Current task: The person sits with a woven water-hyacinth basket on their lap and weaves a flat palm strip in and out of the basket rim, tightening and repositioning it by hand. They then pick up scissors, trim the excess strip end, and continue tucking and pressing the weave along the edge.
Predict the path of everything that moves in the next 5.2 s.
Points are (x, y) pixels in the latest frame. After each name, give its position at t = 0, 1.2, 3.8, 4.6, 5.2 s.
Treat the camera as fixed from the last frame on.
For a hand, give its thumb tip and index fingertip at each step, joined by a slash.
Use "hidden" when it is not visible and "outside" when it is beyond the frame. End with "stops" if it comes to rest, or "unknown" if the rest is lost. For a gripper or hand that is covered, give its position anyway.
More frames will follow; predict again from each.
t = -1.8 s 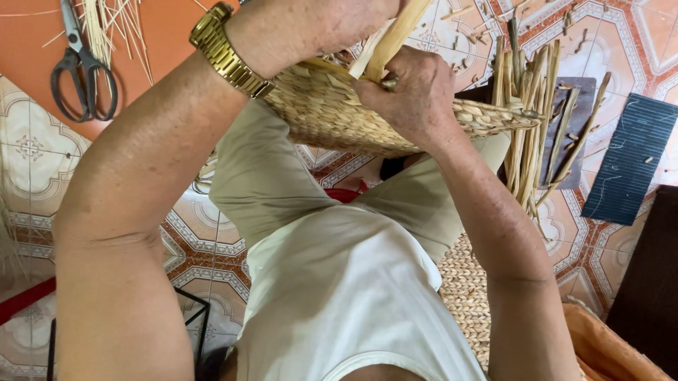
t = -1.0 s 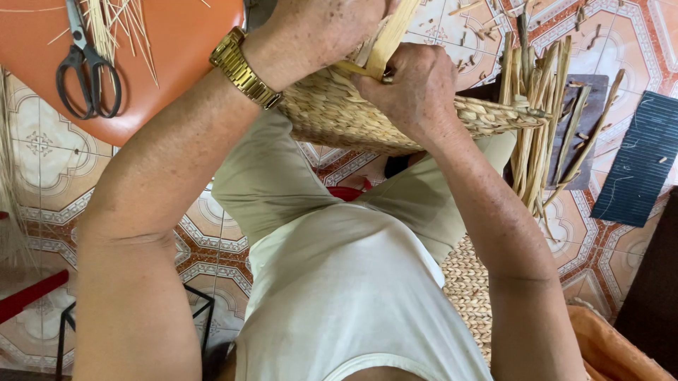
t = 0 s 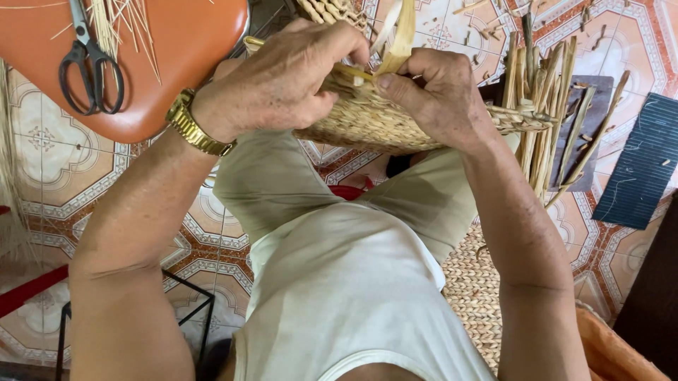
flat pale palm strip: (403, 32) (337, 112) (391, 41) (390, 39) (379, 42)
left hand: (331, 85)/(356, 60) (313, 159)/(306, 124) (385, 7)/(380, 9) (379, 16)/(373, 16) (357, 82)/(355, 80)
right hand: (381, 81)/(385, 82) (392, 79)/(396, 76) (375, 75)/(382, 72) (382, 79)/(380, 76) (370, 93)/(363, 82)

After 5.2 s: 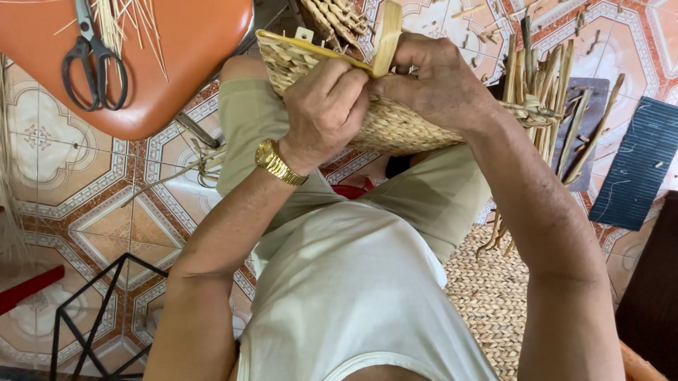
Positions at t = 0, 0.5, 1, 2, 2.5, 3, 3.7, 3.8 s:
woven water-hyacinth basket panel: (390, 116) (380, 115) stops
flat pale palm strip: (388, 37) (331, 121) (351, 96) (377, 52) (392, 27) (390, 32) stops
left hand: (365, 78)/(363, 75) (282, 178)/(277, 186) (344, 116)/(347, 122) (386, 23)/outside unknown
right hand: (378, 89)/(370, 77) (387, 68)/(397, 53) (381, 69)/(383, 66) (362, 68)/(365, 75) (368, 66)/(373, 67) (370, 65)/(372, 60) (381, 64)/(388, 90) (383, 61)/(392, 90)

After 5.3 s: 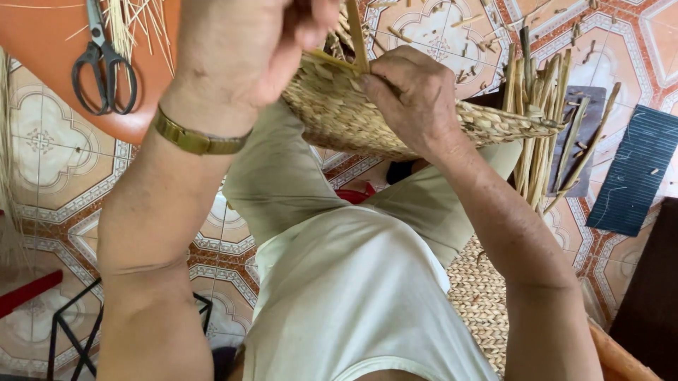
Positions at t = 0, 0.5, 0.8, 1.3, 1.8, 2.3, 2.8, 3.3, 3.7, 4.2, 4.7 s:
woven water-hyacinth basket panel: (377, 119) (379, 119) (380, 120) (381, 120) (382, 122) (384, 129) (389, 130) (381, 126) stops
flat pale palm strip: (357, 37) (380, 46) (395, 39) (386, 41) (377, 46) (367, 53) (338, 126) (348, 95) (344, 104) (364, 69) (383, 36)
right hand: (370, 74)/(372, 76) (375, 76)/(378, 74) (376, 75)/(379, 67) (373, 72)/(382, 61) (373, 82)/(379, 81) (368, 91)/(358, 75) (373, 74)/(384, 58) (376, 73)/(375, 74) (372, 81)/(376, 72) (370, 72)/(379, 82) (361, 70)/(367, 69)

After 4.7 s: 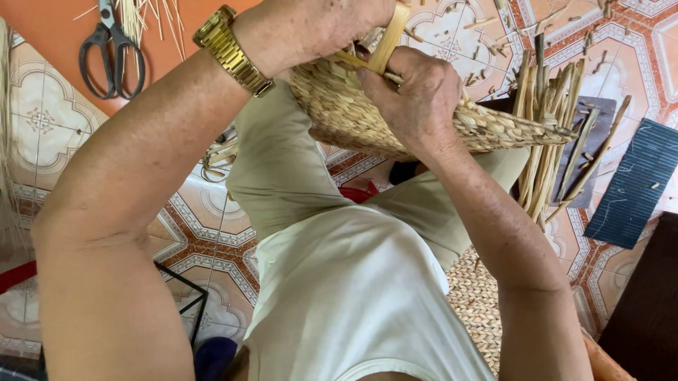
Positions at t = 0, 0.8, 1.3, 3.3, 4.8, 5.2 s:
flat pale palm strip: (390, 37) (381, 58) (369, 40) (376, 32) (368, 41) (360, 49)
left hand: (369, 6)/(363, 7) (376, 56)/(379, 50) (335, 83)/(350, 80) outside/(357, 3) (378, 42)/(362, 42) (338, 68)/(330, 61)
right hand: (367, 71)/(373, 70) (370, 81)/(378, 66) (386, 57)/(394, 85) (362, 72)/(370, 65) (366, 67)/(367, 59) (367, 82)/(365, 66)

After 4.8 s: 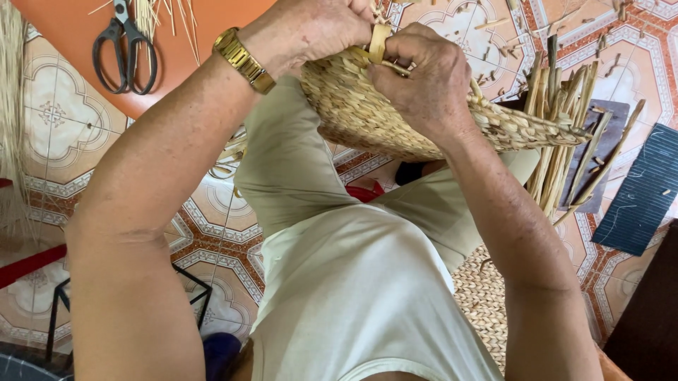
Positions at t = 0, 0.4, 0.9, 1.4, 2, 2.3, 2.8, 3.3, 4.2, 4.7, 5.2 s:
flat pale palm strip: (378, 42) (370, 50) (371, 54) (339, 99) (344, 86) (366, 34) (371, 30) (355, 60) (349, 68) stops
left hand: (387, 44)/(371, 43) (348, 69)/(341, 61) (359, 74)/(355, 73) (313, 127)/(309, 130) (320, 105)/(320, 98) (336, 18)/(340, 37) (375, 25)/(364, 28) (338, 79)/(343, 69) (346, 78)/(334, 63) (340, 73)/(336, 78) (339, 75)/(335, 80)
right hand: (375, 68)/(376, 60) (376, 83)/(374, 67) (375, 82)/(372, 68) (374, 66)/(377, 60) (375, 60)/(375, 60) (361, 68)/(368, 65) (374, 61)/(375, 59) (362, 68)/(359, 63) (359, 93)/(346, 70) (362, 96)/(349, 80) (361, 93)/(348, 72)

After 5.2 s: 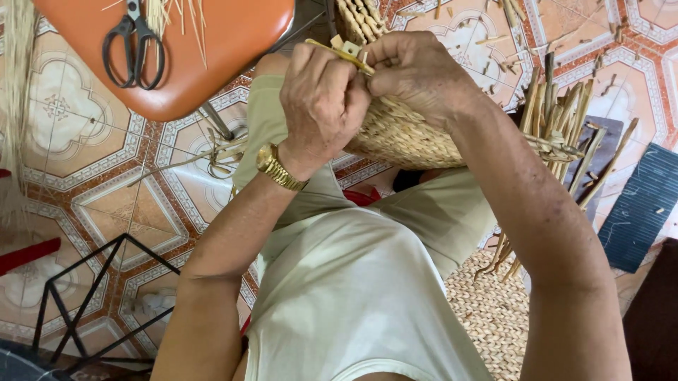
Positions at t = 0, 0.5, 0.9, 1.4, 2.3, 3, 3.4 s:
woven water-hyacinth basket panel: (411, 129) (412, 129) (413, 135) (420, 128) (417, 112) (456, 128) (439, 135)
flat pale palm strip: (362, 64) (361, 72) (357, 77) (354, 78) (315, 69) (390, 78) (373, 92)
flat pale palm strip: (586, 164) (586, 164) (586, 164) (586, 164) (629, 160) (499, 139) (357, 116)
left hand: (352, 74)/(348, 79) (356, 89)/(344, 95) (348, 91)/(337, 95) (357, 97)/(350, 88) (294, 90)/(290, 92) (362, 89)/(368, 74) (339, 120)/(335, 102)
right hand: (373, 93)/(361, 71) (372, 88)/(361, 72) (368, 94)/(368, 70) (366, 82)/(372, 59) (634, 177)/(631, 171) unknown

